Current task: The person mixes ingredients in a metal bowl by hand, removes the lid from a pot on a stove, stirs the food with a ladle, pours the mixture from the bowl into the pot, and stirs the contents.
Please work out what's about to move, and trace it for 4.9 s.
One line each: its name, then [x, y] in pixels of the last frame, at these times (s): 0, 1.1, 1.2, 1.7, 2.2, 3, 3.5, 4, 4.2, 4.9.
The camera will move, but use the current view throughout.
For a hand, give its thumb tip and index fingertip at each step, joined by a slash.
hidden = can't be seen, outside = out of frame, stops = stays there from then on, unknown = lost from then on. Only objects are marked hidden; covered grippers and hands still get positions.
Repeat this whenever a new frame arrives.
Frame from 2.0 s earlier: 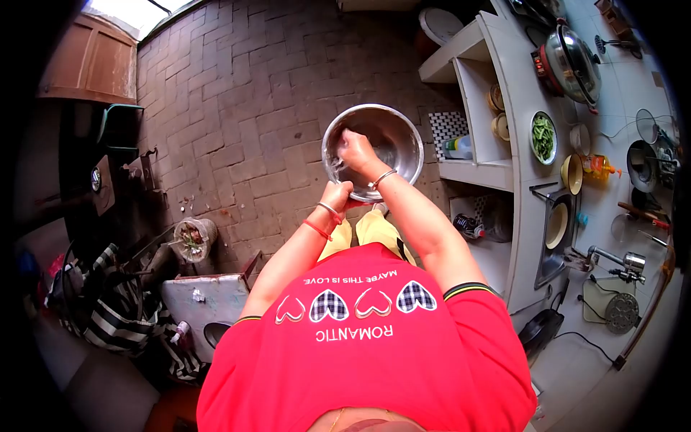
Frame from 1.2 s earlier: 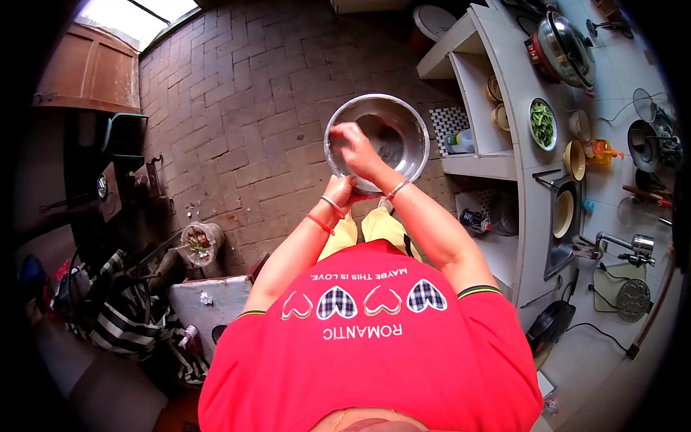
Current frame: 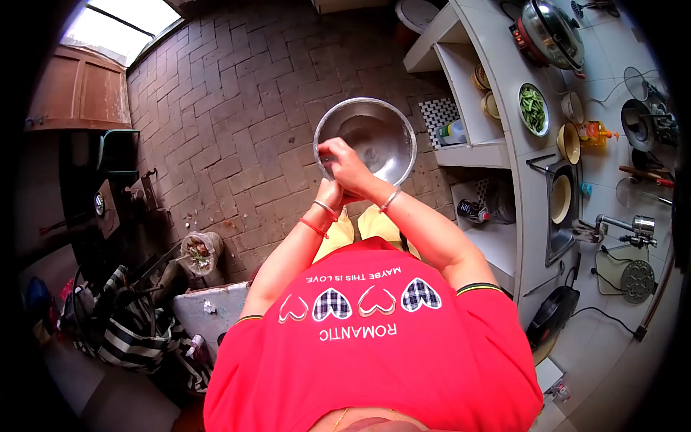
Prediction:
stainless steel mixing bowl: [365, 147] [364, 144] [369, 150] [356, 139] [353, 140] [364, 140] [352, 129] [343, 122] [343, 127] [346, 130]
left hand: [350, 166]/[356, 166] [349, 180]/[354, 168] [352, 185]/[358, 174] [340, 153]/[345, 154] [342, 157]/[347, 154] [347, 171]/[351, 162] [333, 163]/[338, 161] [328, 156]/[333, 152] [320, 151]/[328, 151] [327, 166]/[335, 159]
right hand: [330, 164]/[320, 151] [371, 130]/[372, 122] [357, 136]/[359, 130] [371, 188]/[367, 173] [392, 155]/[386, 143] [350, 132]/[349, 123] [381, 172]/[373, 164] [349, 170]/[348, 169] [379, 156]/[378, 153] [402, 106]/[375, 97]

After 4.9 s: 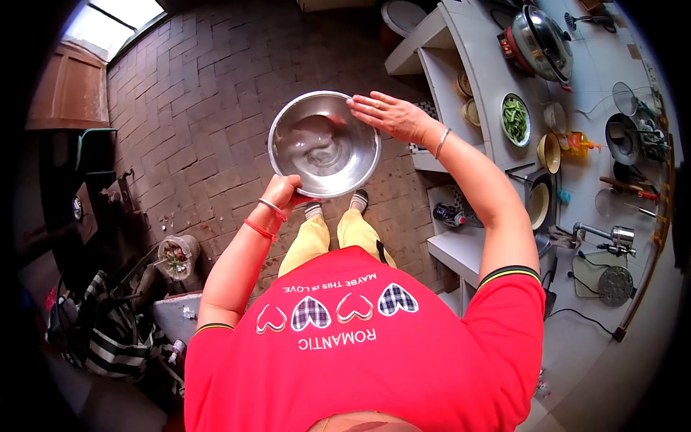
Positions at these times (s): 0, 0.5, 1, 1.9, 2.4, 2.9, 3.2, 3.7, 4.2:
stainless steel mixing bowl: [324, 144] [328, 149] [336, 154] [355, 164] [362, 167] [377, 170] [399, 169] [452, 182] [483, 189]
left hand: [304, 181]/[312, 173] [314, 186]/[322, 176] [323, 190]/[329, 185] [335, 204]/[343, 192] [340, 203]/[348, 197] [357, 203]/[362, 189] [377, 199]/[382, 189] [430, 199]/[432, 197] [468, 202]/[469, 196]
right hand: [382, 120]/[355, 110] [367, 151]/[363, 136] [376, 148]/[377, 143] [320, 166]/[309, 153] [362, 155]/[361, 143] [347, 187]/[330, 177] [366, 175]/[358, 154] [457, 188]/[454, 181] [496, 183]/[499, 176]

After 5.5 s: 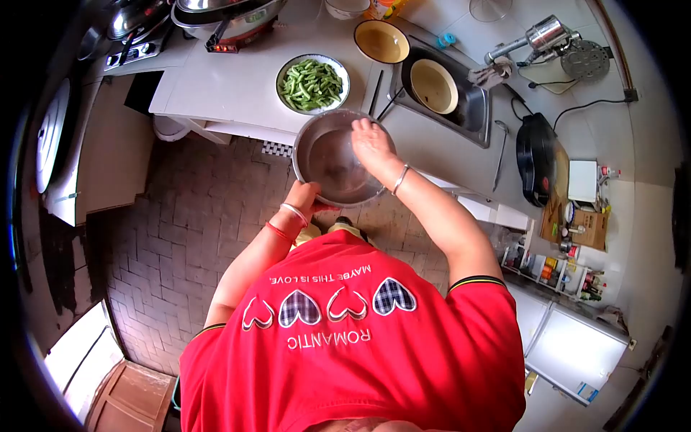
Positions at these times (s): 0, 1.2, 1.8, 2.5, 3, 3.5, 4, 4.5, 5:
stainless steel mixing bowl: [343, 158] [403, 141] [416, 138] stops
yellow enamel bowl with dark rim: [381, 42] [381, 42] [381, 42] [450, 79] [453, 77] [439, 98] [437, 120] [437, 120] [459, 116]
left hand: [322, 186]/[330, 181] [382, 154]/[386, 152] [388, 129]/[379, 135] [358, 131]/[355, 122] [372, 109]/[369, 107] [431, 96]/[428, 99] [422, 109]/[423, 117] [422, 109]/[424, 115] [449, 132]/[463, 99]
right hand: [360, 140]/[361, 138] [428, 127]/[428, 126] [393, 56]/[392, 62] [462, 92]/[466, 94] [464, 99]/[462, 101] [455, 121]/[452, 121] [436, 139]/[427, 129] [429, 142]/[421, 134] [436, 128]/[430, 126]

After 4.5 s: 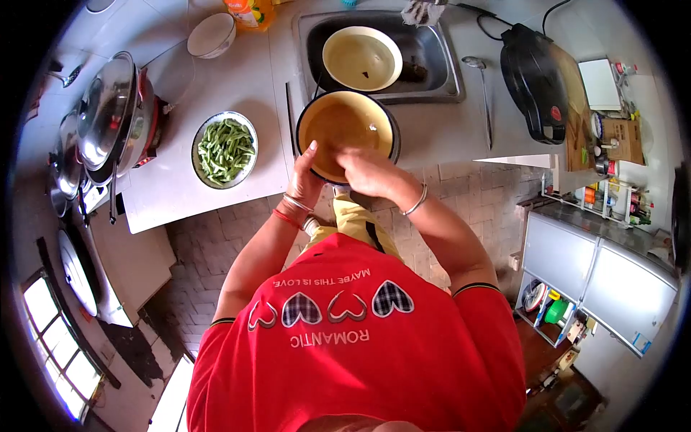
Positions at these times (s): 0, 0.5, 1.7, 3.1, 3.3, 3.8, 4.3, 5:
stainless steel mixing bowl: [358, 138] [358, 138] [347, 145] [351, 144] [345, 123] [354, 106] [294, 127] [183, 235]
yellow enamel bowl with dark rim: [344, 137] [371, 129] [260, 65] [382, 49] [399, 49] [394, 72] [446, 122] [436, 123]
left hand: [312, 143]/[329, 137] [353, 161]/[349, 106] [248, 82]/[255, 87] [330, 174]/[337, 172] [330, 154]/[337, 154] [339, 143]/[348, 139] [284, 187]/[289, 176] [195, 278]/[190, 267]
right hand: [351, 166]/[340, 158] [366, 129]/[359, 129] [381, 152]/[383, 163] [406, 66]/[401, 71] [426, 69]/[421, 74] [440, 87]/[441, 64] [445, 144]/[439, 143] [202, 229]/[202, 215]

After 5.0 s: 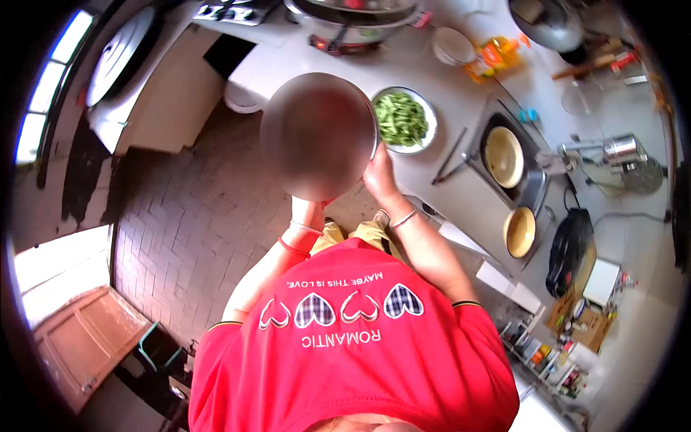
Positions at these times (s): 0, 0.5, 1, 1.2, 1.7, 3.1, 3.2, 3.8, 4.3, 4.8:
stainless steel mixing bowl: [321, 135] [227, 146] [185, 126] [178, 122] [157, 114] [143, 116] [146, 113] [149, 112] [146, 116] [149, 122]
left hand: [320, 180]/[316, 165] [242, 179]/[235, 168] [199, 150]/[197, 142] [184, 138]/[185, 131] [148, 136]/[152, 128] [143, 139]/[149, 133] [145, 137]/[152, 130] [146, 137]/[153, 128] [145, 143]/[152, 134] [144, 151]/[152, 140]
right hand: [361, 152]/[369, 143] [258, 164]/[268, 150] [216, 101]/[223, 99] [213, 108]/[221, 105] [185, 98]/[192, 98] [155, 87]/[156, 83] [166, 96]/[161, 92] [145, 100]/[134, 95] [150, 89]/[140, 84] [143, 96]/[141, 96]

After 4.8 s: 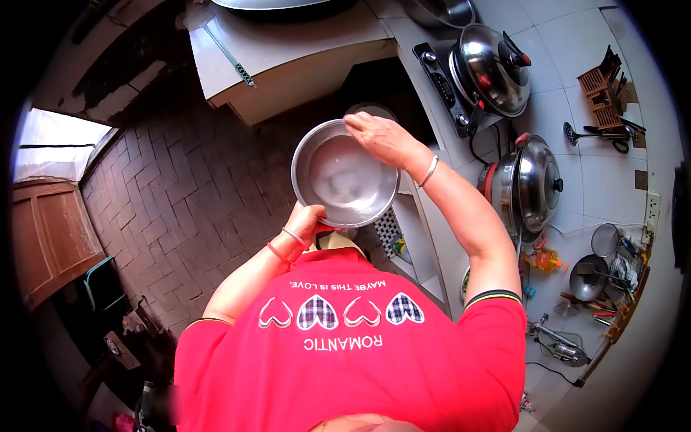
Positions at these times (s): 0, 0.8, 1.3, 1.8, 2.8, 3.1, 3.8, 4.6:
stainless steel mixing bowl: [345, 173] [338, 170] [337, 155] [335, 141] [347, 154] [347, 158] [358, 157] [346, 150]
left hand: [327, 211]/[330, 192] [319, 208]/[323, 189] [318, 191]/[320, 178] [325, 179]/[329, 169] [322, 190]/[328, 181] [323, 192]/[327, 175] [333, 185]/[340, 176] [323, 185]/[331, 181]
right hand: [364, 137]/[358, 131] [400, 151]/[388, 146] [336, 168]/[327, 165] [380, 182]/[374, 162] [344, 213]/[347, 209] [379, 174]/[376, 171] [390, 149]/[390, 144] [455, 233]/[450, 229]

